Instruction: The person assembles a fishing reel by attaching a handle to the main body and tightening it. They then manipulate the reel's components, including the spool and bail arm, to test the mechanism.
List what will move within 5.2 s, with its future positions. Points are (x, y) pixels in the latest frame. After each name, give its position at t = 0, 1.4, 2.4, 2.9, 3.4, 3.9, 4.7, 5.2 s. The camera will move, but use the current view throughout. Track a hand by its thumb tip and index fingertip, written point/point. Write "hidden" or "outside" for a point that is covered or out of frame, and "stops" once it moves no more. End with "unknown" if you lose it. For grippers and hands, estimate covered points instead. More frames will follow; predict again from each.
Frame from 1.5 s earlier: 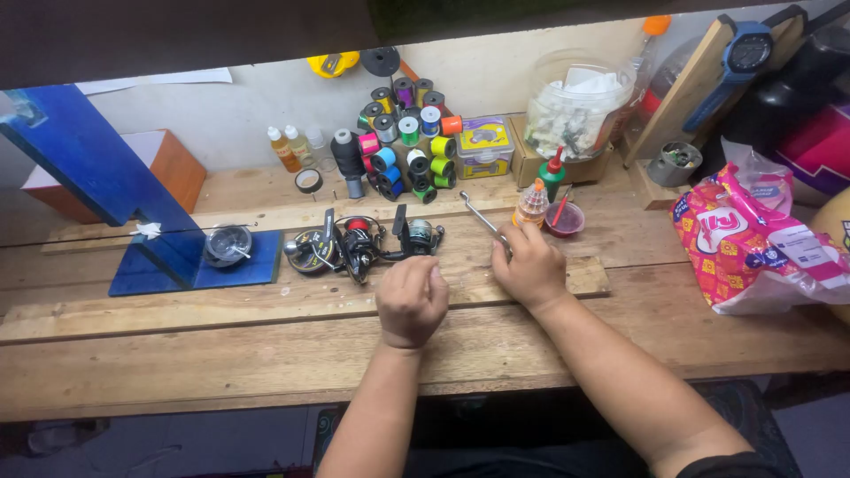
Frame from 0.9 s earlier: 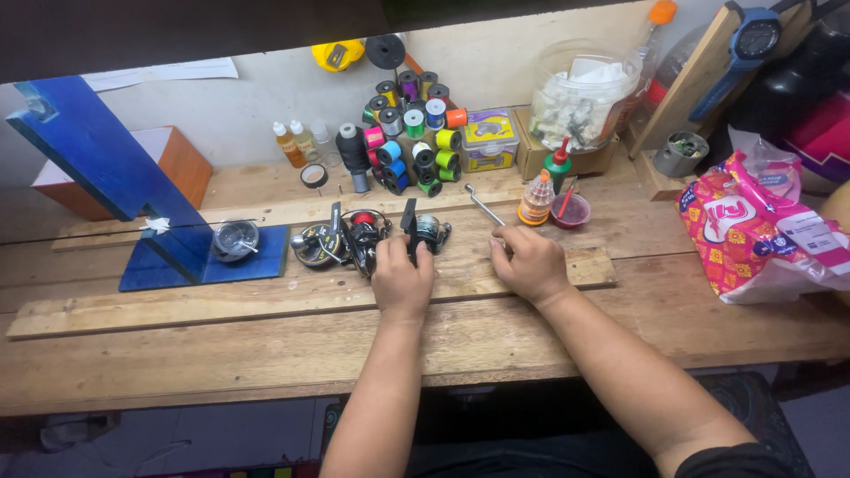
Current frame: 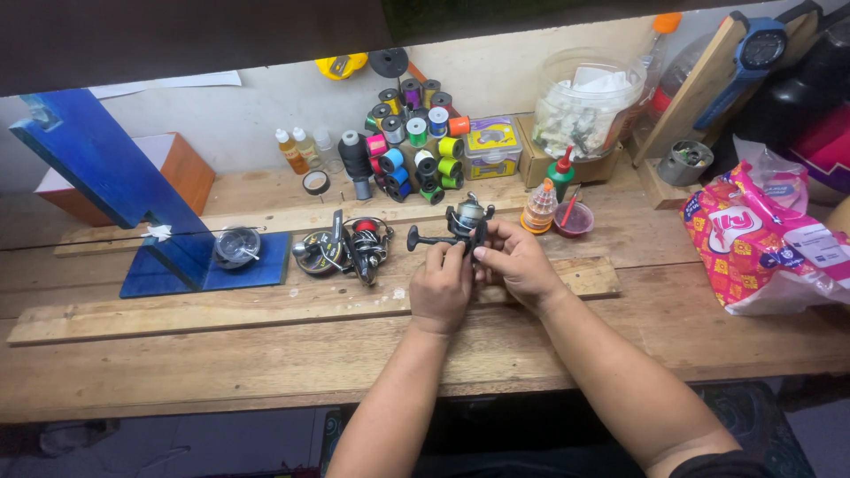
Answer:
black fishing reel with silver-teal spool: (465, 226) (552, 238) (671, 186) (657, 179) (645, 180) stops
left hand: (470, 256)/(462, 244) (519, 285)/(516, 271) (613, 245)/(613, 230) (620, 249)/(620, 240) (617, 269)/(621, 253) (523, 256)/(531, 249) (376, 266)/(337, 258) (357, 264)/(350, 261)
right hand: (473, 250)/(471, 235) (578, 287)/(568, 280) (686, 236)/(679, 222) (679, 228)/(668, 214) (675, 224)/(678, 199) (572, 239)/(576, 228) (433, 251)/(431, 244) (439, 250)/(440, 242)

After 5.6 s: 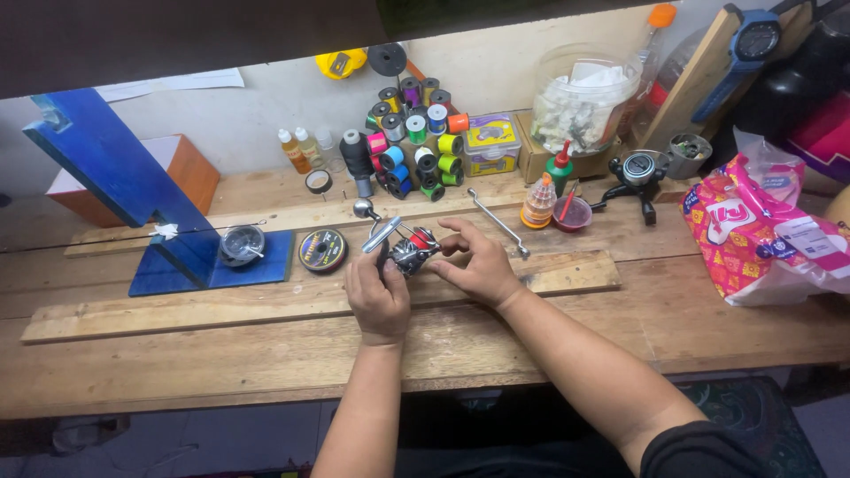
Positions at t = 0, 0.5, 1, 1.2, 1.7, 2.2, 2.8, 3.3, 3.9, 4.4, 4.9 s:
black fishing reel with red spool: (410, 251) (413, 256) (399, 270) (410, 281) (456, 300) (472, 251) (500, 235) (500, 239) (495, 245) (505, 240) (486, 270)
reel crank handle with round silver knob: (371, 216) (376, 221) (371, 231) (394, 245) hidden hidden hidden (514, 290) (502, 298) (510, 289) (515, 318)
left hand: (386, 261)/(382, 247) (388, 258)/(383, 252) (374, 256)/(369, 257) (388, 257)/(386, 262) (423, 277)/(437, 284) (469, 268)/(467, 272) (516, 263)/(517, 239) (475, 244)/(456, 213) (463, 237)/(471, 234) (495, 266)/(475, 260) (461, 247)/(469, 243)
right hand: (430, 265)/(441, 224) (442, 259)/(437, 248) (471, 219)/(470, 215) (467, 213)/(467, 208) (471, 222)/(468, 216) (528, 245)/(510, 211) (526, 232)/(525, 205) (534, 218)/(530, 214) (518, 242)/(532, 225) (538, 218)/(542, 220) (509, 240)/(506, 235)

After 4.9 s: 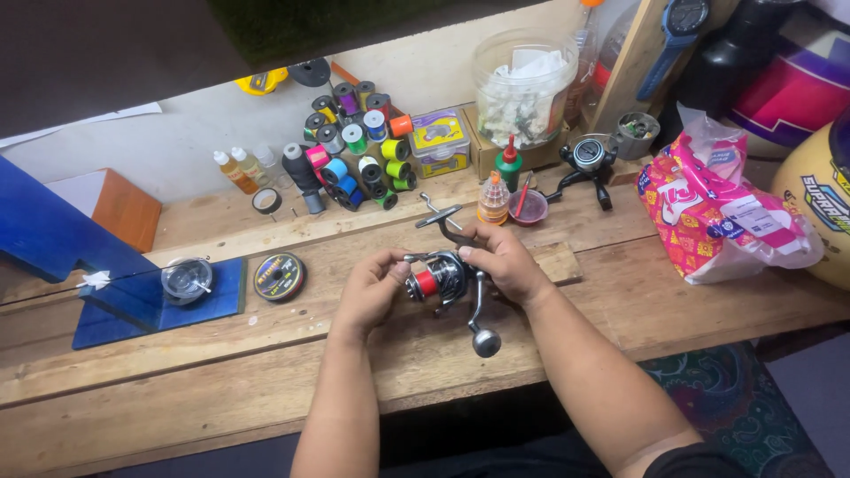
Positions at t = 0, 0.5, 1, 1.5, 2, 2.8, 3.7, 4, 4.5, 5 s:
black fishing reel with red spool: (445, 276) (459, 247) (450, 253) (447, 270) (448, 249) (452, 251) (442, 271) (441, 262) (446, 275) (450, 246)
reel crank handle with round silver knob: (479, 323) (518, 284) (515, 273) (515, 257) (506, 275) (526, 239) (470, 264) (439, 281) (478, 303) (492, 286)
left hand: (407, 263)/(416, 256) (421, 270)/(412, 258) (429, 275)/(427, 266) (401, 258)/(409, 250) (410, 257)/(414, 287) (409, 265)/(412, 259) (405, 264)/(407, 259) (414, 269)/(418, 268) (408, 266)/(411, 258) (416, 277)/(409, 271)
right hand: (455, 250)/(451, 244) (479, 223)/(475, 226) (470, 229)/(467, 232) (462, 240)/(463, 245) (467, 233)/(466, 231) (474, 228)/(467, 232) (462, 241)/(455, 242) (461, 239)/(455, 240) (464, 243)/(457, 246) (477, 224)/(471, 227)

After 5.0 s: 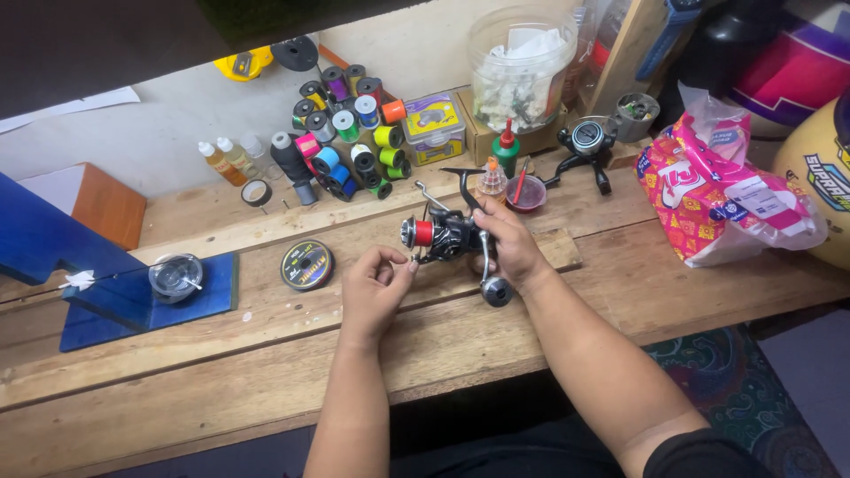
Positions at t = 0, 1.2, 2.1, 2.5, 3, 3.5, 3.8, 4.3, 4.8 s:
black fishing reel with red spool: (446, 235) (437, 229) (435, 238) (432, 243) (441, 223) (452, 207) (443, 217) (437, 226) (446, 212)
reel crank handle with round silver knob: (490, 275) (441, 278) (421, 266) (413, 262) (399, 254) (411, 263) (404, 268) (390, 261) (398, 266)
left hand: (412, 267)/(405, 261) (446, 290)/(446, 271) (445, 280)/(436, 304) (432, 276)/(421, 285) (381, 263)/(385, 239) (397, 270)/(401, 260) (394, 277)/(399, 255) (375, 270)/(377, 250) (385, 269)/(387, 260)
right hand: (473, 212)/(467, 215) (455, 244)/(463, 227) (416, 258)/(416, 225) (428, 259)/(430, 227) (438, 253)/(450, 209) (452, 227)/(462, 189) (442, 247)/(449, 210) (441, 259)/(440, 229) (462, 248)/(454, 210)

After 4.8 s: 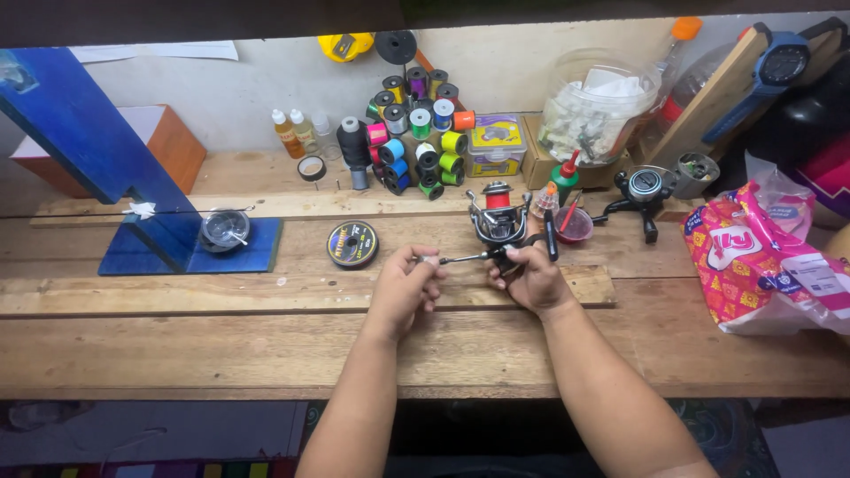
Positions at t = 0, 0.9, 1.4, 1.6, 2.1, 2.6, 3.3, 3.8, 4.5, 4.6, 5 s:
reel crank handle with round silver knob: (446, 260) (454, 274) (448, 255) (470, 285) (446, 271) (451, 257) (454, 267) (450, 261) (457, 266) (456, 266) (468, 278)
left hand: (435, 260)/(436, 252) (446, 283)/(456, 268) (431, 256)/(442, 244) (461, 313)/(469, 307) (433, 276)/(444, 264) (431, 249)/(440, 243) (432, 262)/(446, 259) (429, 250)/(438, 247) (444, 265)/(451, 252) (440, 263)/(449, 255) (461, 301)/(469, 291)
right hand: (509, 259)/(507, 221) (493, 261)/(505, 221) (496, 267)/(504, 224) (500, 259)/(494, 242) (493, 264)/(501, 221) (506, 268)/(499, 239) (502, 263)/(509, 220) (506, 260)/(505, 221) (519, 255)/(520, 210) (515, 258)/(523, 212) (513, 250)/(512, 228)

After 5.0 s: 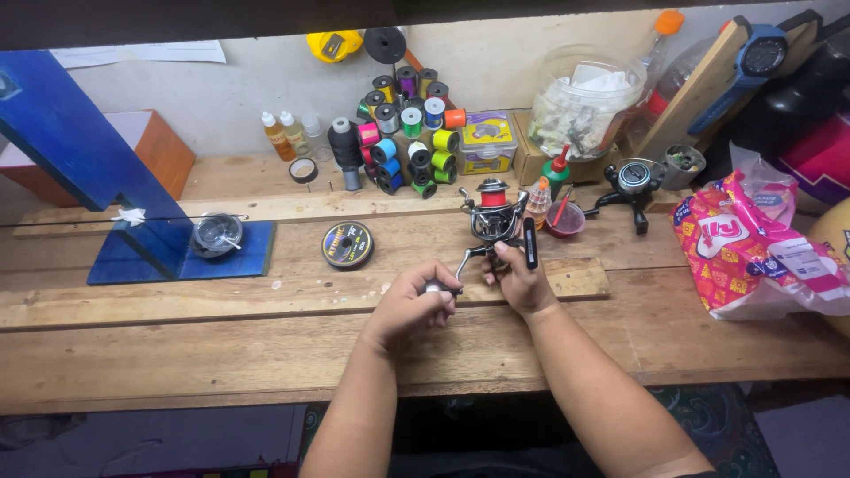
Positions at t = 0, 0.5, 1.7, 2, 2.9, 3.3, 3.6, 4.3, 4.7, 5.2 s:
black fishing reel with red spool: (495, 219) (504, 216) (472, 229) (470, 230) (462, 265) (472, 289) (469, 276) (486, 243) (484, 241) (481, 256)
reel crank handle with round silver knob: (454, 275) (433, 274) (282, 256) (276, 255) (289, 262) stops
left hand: (449, 299)/(456, 288) (428, 285)/(429, 265) (305, 275)/(303, 270) (300, 279)/(291, 263) (434, 272)/(444, 208) (430, 246)/(440, 247) (411, 256)/(422, 263) (429, 270)/(436, 276) (443, 249)/(405, 271) (433, 248)/(439, 249)
right hand: (498, 245)/(496, 223) (506, 235)/(508, 211) (482, 246)/(466, 246) (481, 248)/(470, 233) (473, 270)/(461, 260) (483, 291)/(469, 278) (484, 273)/(480, 266) (515, 223)/(512, 237) (515, 228)/(511, 242) (517, 229)/(503, 246)

